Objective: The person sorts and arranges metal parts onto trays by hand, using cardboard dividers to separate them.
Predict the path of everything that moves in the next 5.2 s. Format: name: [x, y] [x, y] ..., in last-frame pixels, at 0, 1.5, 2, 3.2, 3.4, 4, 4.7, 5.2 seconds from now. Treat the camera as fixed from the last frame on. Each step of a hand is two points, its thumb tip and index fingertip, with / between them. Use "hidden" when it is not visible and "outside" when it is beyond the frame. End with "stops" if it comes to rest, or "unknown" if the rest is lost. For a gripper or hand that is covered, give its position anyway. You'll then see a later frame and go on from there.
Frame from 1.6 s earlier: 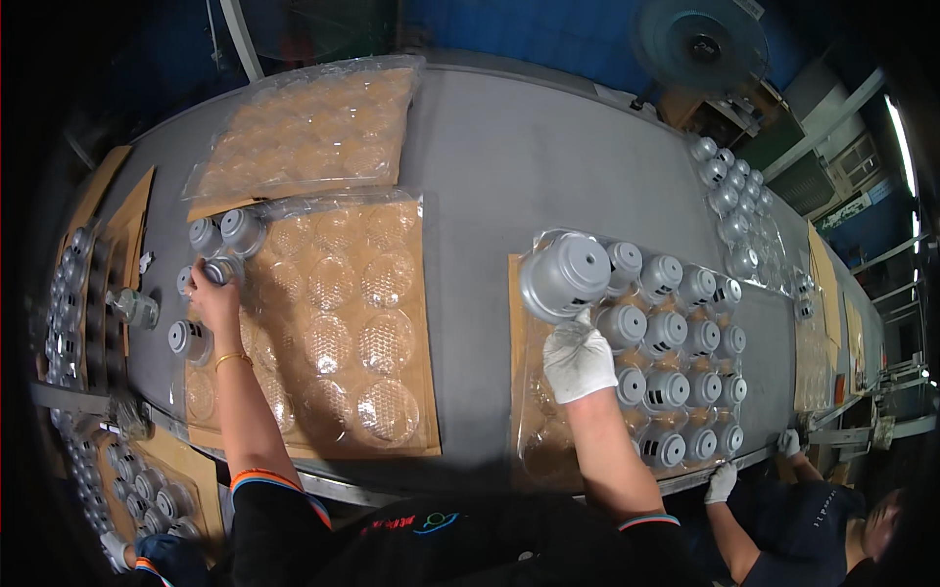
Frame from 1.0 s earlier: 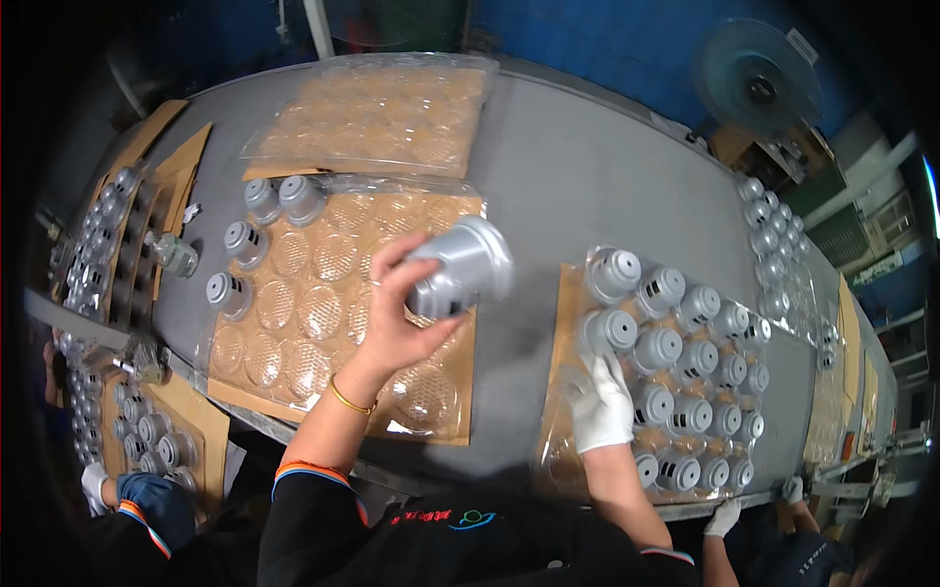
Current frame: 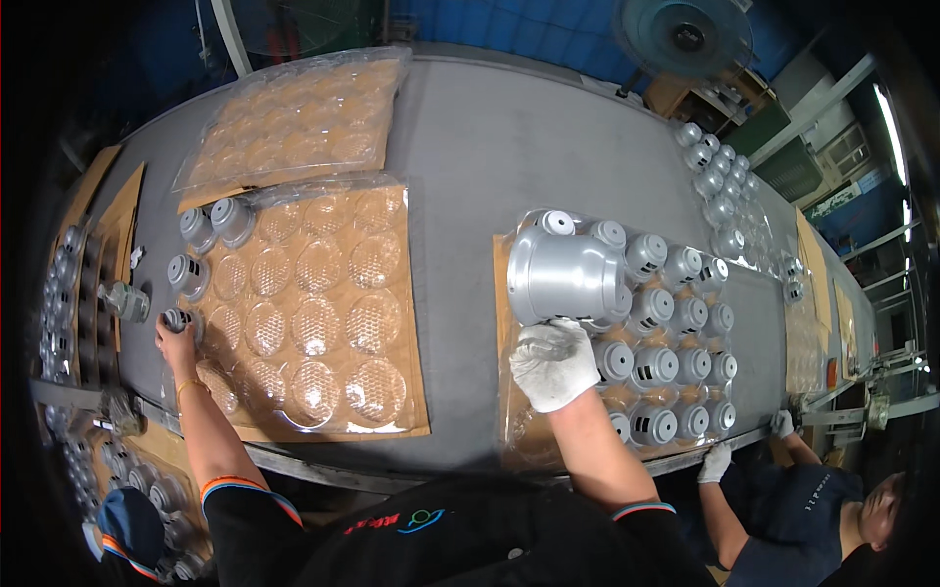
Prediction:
silver metal cup housing: [568, 279] hidden [691, 349] stops
silver metal cup housing: [181, 324] [584, 369] [589, 304] [672, 381] stops
clear plastic molded tray: [294, 308] [294, 308] [294, 308] [294, 308] [294, 308] [288, 305] [397, 327] [438, 314]
flat brown cardboard sheet: [297, 316] [297, 316] [297, 316] [297, 316] [297, 316] [290, 312] [394, 332] [435, 321]
left hand: [187, 324]/[158, 313] [458, 370]/[446, 347] [444, 361]/[419, 310] [434, 378]/[413, 352] [284, 343]/[265, 327] [183, 347]/[180, 346] [238, 382]/[236, 373] [251, 361]/[253, 349]
right hand: [555, 303]/[563, 314] [611, 351]/[575, 320] [592, 344]/[582, 340] [577, 421]/[560, 422] [577, 321]/[529, 350] [401, 366]/[427, 334] [532, 375]/[547, 345] [578, 360]/[592, 331]

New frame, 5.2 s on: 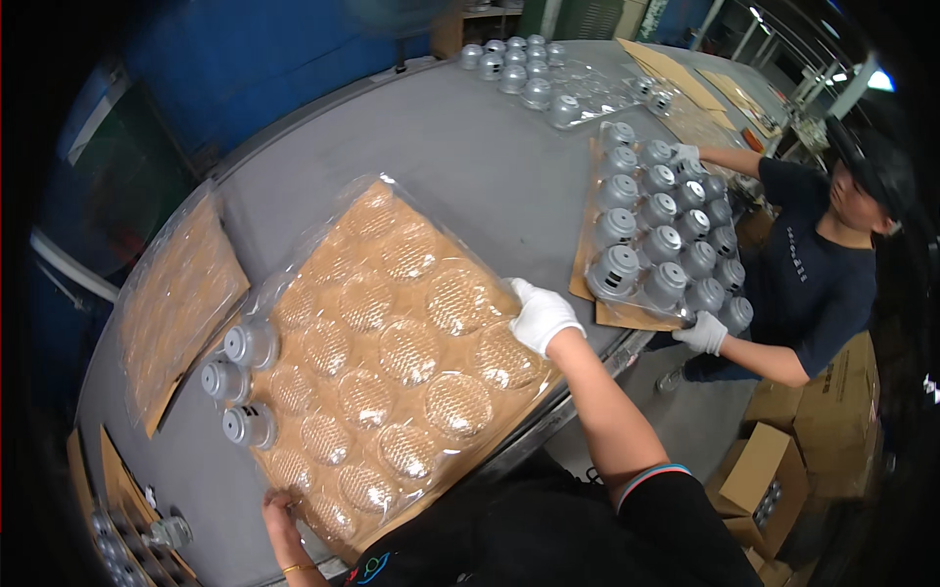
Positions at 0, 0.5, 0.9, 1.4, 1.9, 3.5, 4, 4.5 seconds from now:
clear plastic molded tray: [379, 367] [389, 379] [390, 378] [384, 379] [386, 369] [402, 354] [413, 341] [407, 357]
flat brown cardboard sheet: [382, 373] [390, 385] [392, 385] [386, 385] [389, 375] [405, 359] [419, 349] [411, 364]
creased brown cardboard sheet: [643, 242] [643, 242] [643, 242] [643, 242] [643, 242] [611, 292] [616, 269] [630, 202]
left hand: [288, 498]/[282, 489] [280, 500]/[278, 490] [277, 499]/[274, 487] [275, 498]/[271, 491] [287, 498]/[281, 488] [273, 419]/[248, 406] [288, 428]/[264, 414] [285, 360]/[269, 316]
right hand: [516, 319]/[513, 284] [521, 341]/[512, 310] [524, 344]/[516, 311] [516, 350]/[510, 318] [521, 332]/[516, 295] [657, 361]/[680, 365] unknown

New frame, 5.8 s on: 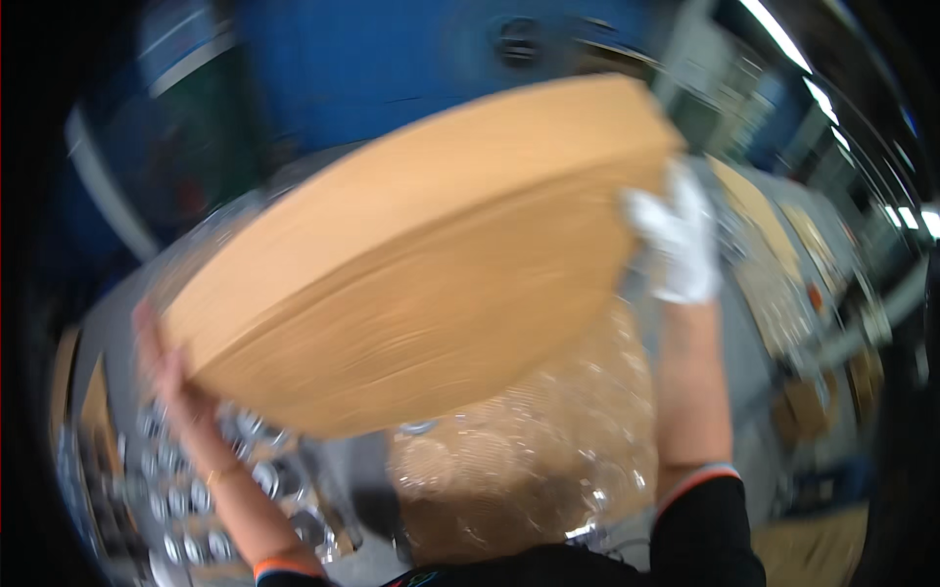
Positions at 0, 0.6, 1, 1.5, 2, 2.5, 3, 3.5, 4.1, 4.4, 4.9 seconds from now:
silver metal cup housing: [359, 445] [359, 445] [359, 445] [359, 445] [359, 445] [518, 382] [634, 381] [715, 395] [765, 322] [745, 296] [711, 307]
silver metal cup housing: [408, 380] [408, 380] [408, 380] [408, 380] [408, 380] [408, 380] [408, 380] [408, 380] [579, 318] [581, 322] [643, 314]
creased brown cardboard sheet: [419, 257] [629, 361] [804, 335] [809, 290] [809, 267] [825, 283] [825, 283] hidden hidden hidden hidden
left hand: [177, 345]/[144, 303] [286, 413]/[212, 313] [733, 287]/[694, 191] [651, 334]/[613, 293] [647, 378]/[617, 361] [583, 385]/[561, 355] [699, 414]/[666, 384] [713, 429]/[747, 428] [617, 335]/[602, 298] [613, 332]/[601, 298] [678, 339]/[654, 300]
right hand: [627, 198]/[627, 152] [831, 328]/[794, 310] [814, 358]/[809, 350] [768, 313]/[765, 311] [799, 311]/[793, 305] [776, 297]/[770, 293] [739, 371]/[727, 358] [746, 374]/[733, 366] [752, 328]/[743, 313] [729, 303]/[721, 294] [700, 308]/[694, 304]

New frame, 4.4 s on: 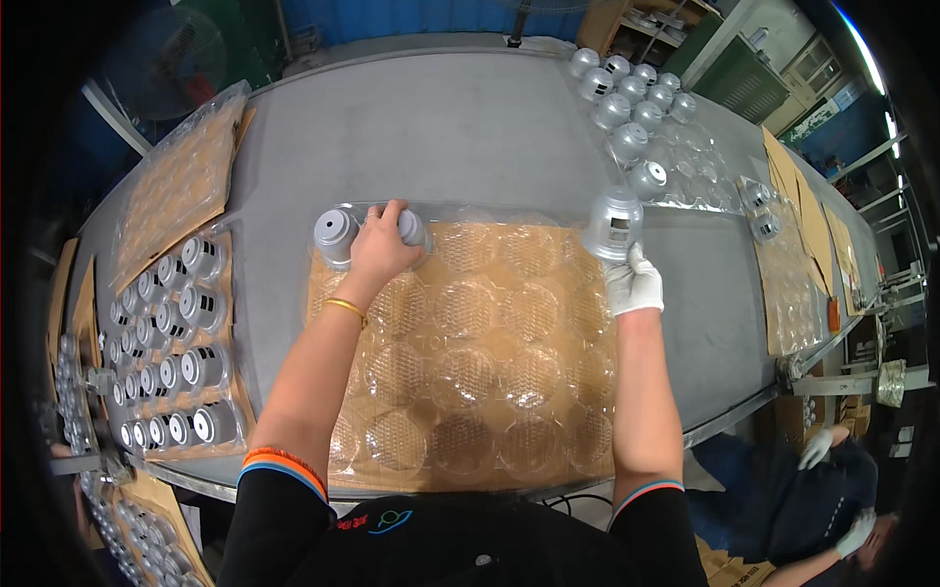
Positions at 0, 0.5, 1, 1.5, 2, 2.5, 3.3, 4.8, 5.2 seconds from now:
silver metal cup housing: [613, 225] [598, 241] [594, 237] [569, 271] [422, 424] [334, 536] [319, 529] [645, 271] [697, 341]
silver metal cup housing: [407, 235] [394, 227] [367, 301] [366, 312] [306, 391] hidden hidden [349, 332] [360, 318]
left hand: [416, 249]/[403, 205] [410, 269]/[352, 206] [373, 333]/[344, 277] [385, 335]/[371, 275] [370, 356]/[410, 283] [318, 451]/[349, 379] [301, 480]/[323, 409] [394, 336]/[364, 277] [386, 332]/[355, 280]
right hand: [637, 244]/[629, 228] [617, 247]/[614, 240] [624, 245]/[620, 238] [610, 297]/[597, 285] [455, 412]/[470, 408] [418, 486]/[425, 455] [436, 449]/[447, 423] [658, 288]/[640, 266] [705, 353]/[700, 346]

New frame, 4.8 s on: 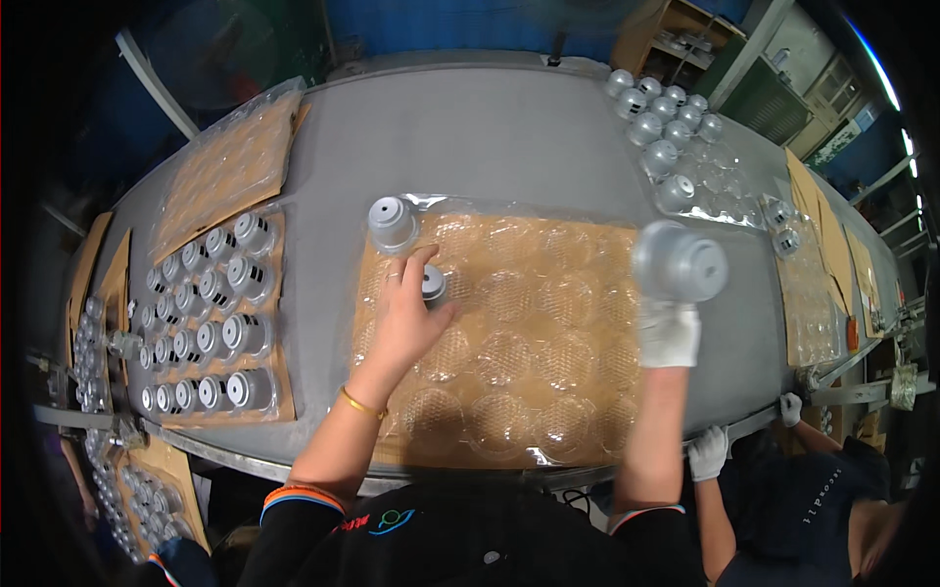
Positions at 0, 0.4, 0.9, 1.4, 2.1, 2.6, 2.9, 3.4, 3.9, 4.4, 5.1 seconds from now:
silver metal cup housing: [679, 264] [723, 351] [795, 279] stops
silver metal cup housing: [426, 285] [432, 279] [480, 307] [482, 318] [726, 348] [803, 316] stops
silver metal cup housing: [392, 225] [392, 225] [392, 225] [392, 225] [406, 216] [471, 255] [458, 297] [498, 321] [476, 306] [523, 305] [520, 249]
left hand: [453, 306]/[433, 249] [443, 307]/[419, 255] [489, 353]/[436, 321] [503, 369]/[448, 310] [411, 233]/[387, 195] [471, 310]/[422, 260] [482, 356]/[422, 296] [494, 364]/[524, 367] [502, 368]/[453, 300] [499, 361]/[481, 295] [489, 305]/[474, 253]
right hand: [689, 282]/[674, 263] [729, 363]/[725, 356] [588, 306]/[578, 277] [536, 330]/[545, 316] [727, 360]/[724, 360] [548, 268]/[548, 241] [503, 311]/[508, 295] [540, 308]/[541, 300] [541, 307]/[542, 281] [571, 283]/[556, 265] [568, 286]/[559, 266]

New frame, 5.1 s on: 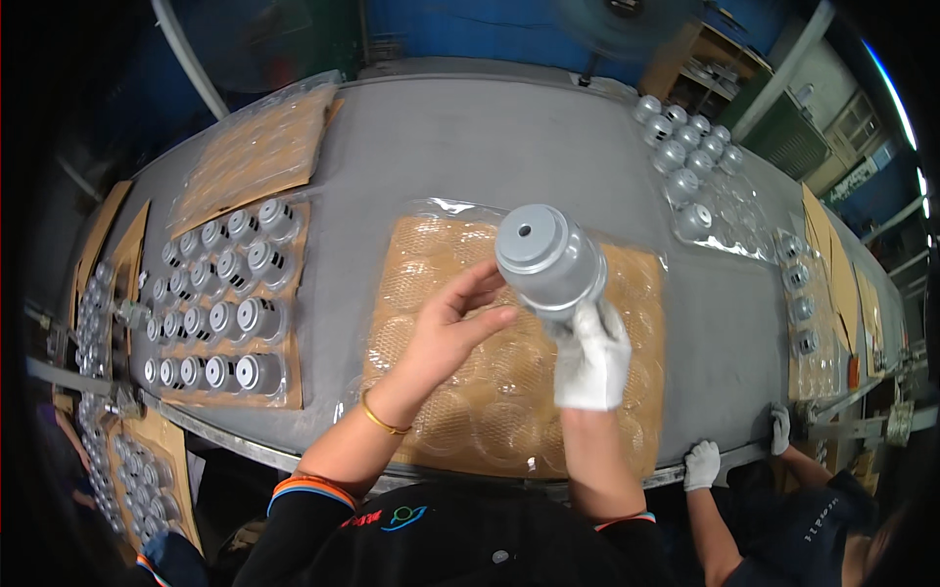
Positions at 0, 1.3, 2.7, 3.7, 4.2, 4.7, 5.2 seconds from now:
silver metal cup housing: [549, 261] [639, 272] stops
silver metal cup housing: [258, 373] [235, 354] [313, 362] [292, 344] [322, 341] [538, 306] [661, 315]
silver metal cup housing: [258, 317] [258, 317] [258, 317] [258, 317] [258, 317] [263, 312] [248, 282]
left hand: [510, 313]/[499, 262] [265, 391]/[202, 367] [276, 378]/[270, 285] [320, 391]/[225, 335] [321, 376]/[315, 410] [278, 315]/[259, 286] [265, 304]/[223, 274]
right hand: [587, 301]/[579, 281] [321, 338]/[325, 309] [358, 355]/[357, 348] [311, 364]/[329, 332] [364, 341]/[366, 307] [552, 309]/[540, 302] [669, 334]/[665, 323]

